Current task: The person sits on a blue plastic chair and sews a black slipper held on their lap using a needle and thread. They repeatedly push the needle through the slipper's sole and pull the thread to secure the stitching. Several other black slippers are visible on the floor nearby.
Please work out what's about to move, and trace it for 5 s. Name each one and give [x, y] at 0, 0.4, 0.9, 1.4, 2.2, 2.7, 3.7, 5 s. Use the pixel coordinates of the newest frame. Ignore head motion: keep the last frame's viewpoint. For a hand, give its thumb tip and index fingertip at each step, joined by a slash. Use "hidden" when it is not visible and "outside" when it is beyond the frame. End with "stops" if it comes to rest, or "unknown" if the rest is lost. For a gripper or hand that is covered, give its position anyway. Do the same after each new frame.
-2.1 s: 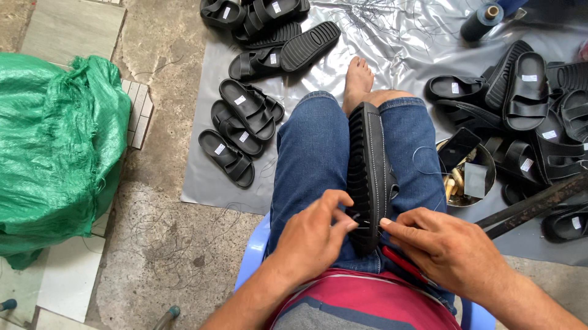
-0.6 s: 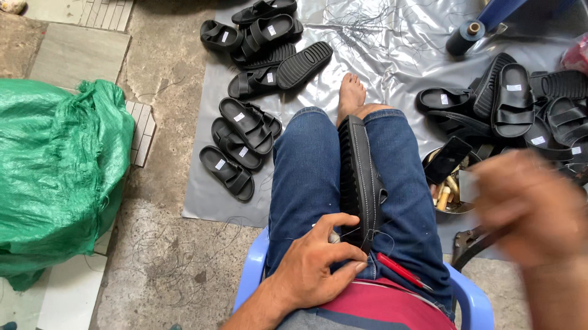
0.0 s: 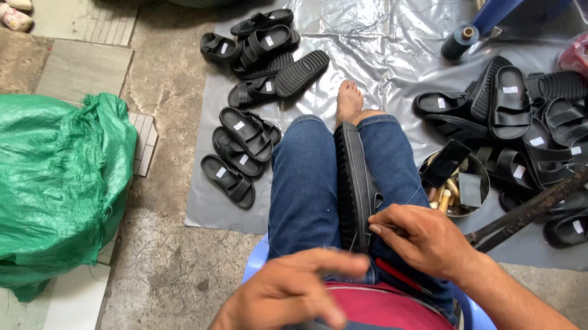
sewing awl needle: [397, 229] [399, 238] [382, 228] [380, 228] [380, 228] [383, 230] [422, 220] [390, 239]
thin sewing thread: [355, 241] [353, 234] [343, 230] [283, 220] [283, 220] [355, 236] [394, 229] [351, 236]
left hand: [321, 294]/[340, 304] [345, 240]/[358, 214] [326, 222]/[323, 193] [356, 243]/[355, 201] [362, 240]/[361, 204] [343, 245]/[344, 232] [373, 253]/[375, 220] [340, 246]/[348, 233]
right hand: [376, 231]/[374, 224] [382, 236]/[376, 230] [402, 236]/[372, 225] [400, 235]/[368, 223] [394, 232]/[371, 223] [392, 239]/[378, 229] [444, 242]/[409, 214] [393, 241]/[386, 227]

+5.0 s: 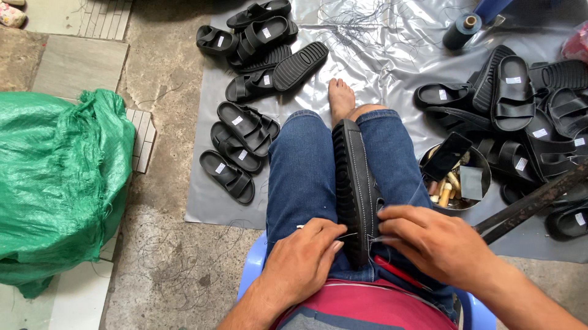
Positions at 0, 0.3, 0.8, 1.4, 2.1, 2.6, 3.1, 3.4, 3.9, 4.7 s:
sewing awl needle: [390, 238] [397, 221] [403, 236] [380, 229] [382, 230] [382, 231] [380, 232] [384, 234] [387, 244] [381, 242]
thin sewing thread: [349, 236] [353, 251] [349, 237] [283, 227] [283, 227] [283, 227] [283, 227] [283, 227] [360, 249] [356, 246]
left hand: [338, 246]/[346, 233] [337, 318]/[367, 270] [337, 244]/[349, 218] [360, 249]/[354, 198] [366, 246]/[360, 201] [367, 246]/[359, 202] [365, 251]/[356, 206] [372, 250]/[363, 205] [354, 257]/[352, 236] [348, 262]/[368, 228]
right hand: [392, 241]/[385, 226] [379, 228]/[376, 222] [385, 239]/[375, 230] [403, 235]/[370, 227] [395, 237]/[372, 227] [393, 237]/[372, 226] [399, 242]/[370, 229] [396, 239]/[376, 229] [398, 254]/[383, 239] [388, 254]/[373, 237]

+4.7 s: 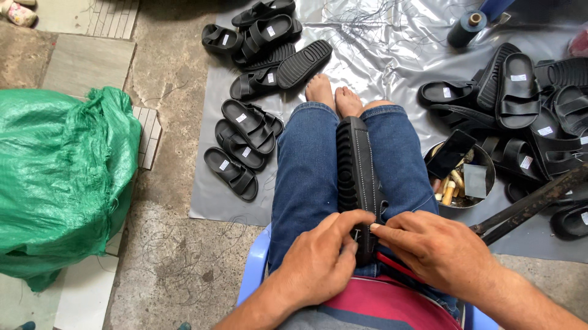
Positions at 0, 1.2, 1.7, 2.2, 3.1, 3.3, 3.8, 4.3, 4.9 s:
sewing awl needle: [381, 234] [434, 235] [392, 230] [397, 232] [406, 235] [386, 225] [382, 224] stops
thin sewing thread: [356, 235] [393, 231] [375, 230] [402, 214] [352, 232] [338, 231] [282, 218] [282, 218] [351, 229]
left hand: [348, 252]/[368, 219] [378, 237]/[379, 229] [371, 255]/[369, 247] [347, 246]/[354, 224] [340, 239]/[354, 215] [286, 195]/[280, 190] [361, 243]/[357, 193] [364, 241]/[360, 194] [349, 237]/[345, 216]
right hand: [388, 245]/[374, 229] [415, 258]/[394, 210] [384, 237]/[384, 227] [463, 186]/[473, 166] [387, 240]/[383, 231] [411, 237]/[378, 226] [405, 234]/[371, 221] [396, 234]/[372, 221] [389, 232]/[374, 219]

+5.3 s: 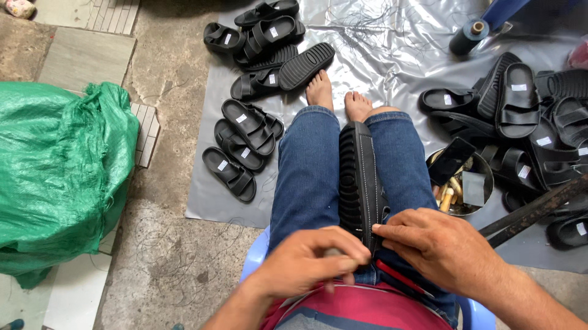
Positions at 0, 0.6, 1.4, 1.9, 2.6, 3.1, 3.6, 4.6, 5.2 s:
sewing awl needle: [381, 234] [422, 218] [412, 238] [394, 228] [406, 235] [385, 227] stops
thin sewing thread: [369, 235] [397, 232] [374, 241] [385, 242] [356, 235] [291, 207] [291, 207] [353, 229] [356, 220]
left hand: [351, 258]/[357, 260] [367, 250]/[375, 219] [364, 257]/[367, 250] [337, 248]/[347, 245] [346, 245]/[358, 218] [361, 241]/[357, 196] [361, 244]/[359, 197] [355, 239]/[349, 205] [351, 230]/[351, 211]
right hand: [390, 243]/[374, 229] [448, 244]/[410, 214] [390, 248]/[393, 252] [391, 236]/[388, 225] [387, 241]/[381, 231] [407, 234]/[374, 222] [404, 234]/[373, 222] [386, 231]/[376, 221] [385, 236]/[373, 222]

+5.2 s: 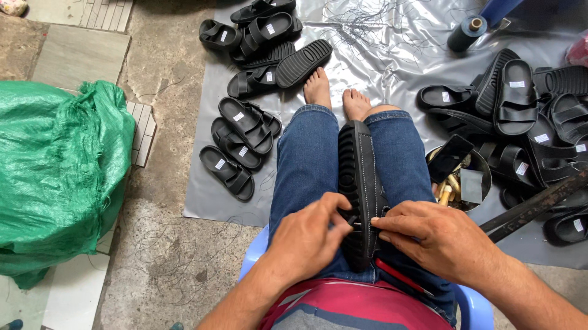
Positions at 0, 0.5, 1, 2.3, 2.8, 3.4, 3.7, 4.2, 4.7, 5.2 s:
sewing awl needle: [380, 226] [418, 211] [412, 222] [398, 228] [391, 216] [377, 223] stops
thin sewing thread: [355, 222] [393, 222] hidden hidden [323, 230] [281, 217] hidden hidden hidden [336, 246]
left hand: [349, 232]/[350, 213] [371, 257]/[374, 209] [377, 229]/[379, 223] [346, 289]/[351, 244] [290, 203]/[294, 227] [356, 245]/[352, 195] [359, 244]/[355, 195] [364, 243]/[360, 197] [364, 243]/[359, 196] [310, 269]/[316, 265]
right hand: [384, 237]/[371, 224] [451, 231]/[410, 205] [397, 234]/[386, 211] [377, 227]/[369, 217] [403, 246]/[380, 219] [401, 231]/[366, 220] [393, 237]/[372, 220] [388, 228]/[369, 220] [379, 229]/[371, 221] [385, 234]/[370, 220]

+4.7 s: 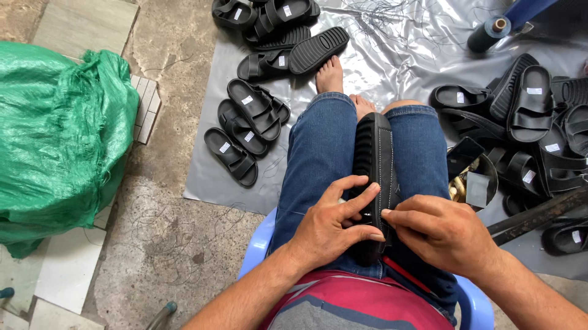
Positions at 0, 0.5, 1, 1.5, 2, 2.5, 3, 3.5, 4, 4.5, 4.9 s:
sewing awl needle: [391, 218] [391, 218] [388, 222] [419, 211] [423, 224] [428, 229] [416, 227] [403, 226] [424, 217] [415, 211] [394, 212]
thin sewing thread: hidden [349, 239] [359, 212] [399, 220] [392, 218] [386, 224] [386, 232] [363, 219] [437, 174] [357, 215] [384, 219]
left hand: [378, 238]/[377, 190] [320, 259]/[326, 255] [353, 221]/[355, 205] [368, 231]/[384, 205] [384, 222]/[386, 218] [370, 242]/[382, 237] [361, 237]/[370, 213] [348, 234]/[357, 223] [371, 251]/[368, 200] [304, 194]/[303, 212] [370, 235]/[371, 182]
right hand: [393, 224]/[386, 216] [400, 230]/[385, 215] [394, 233]/[380, 216] [447, 241]/[410, 208] [400, 226]/[394, 231] [397, 236]/[391, 248] [556, 167]/[536, 142] [396, 219]/[387, 207] [399, 215]/[387, 208] [423, 239]/[401, 205] [414, 222]/[382, 209]

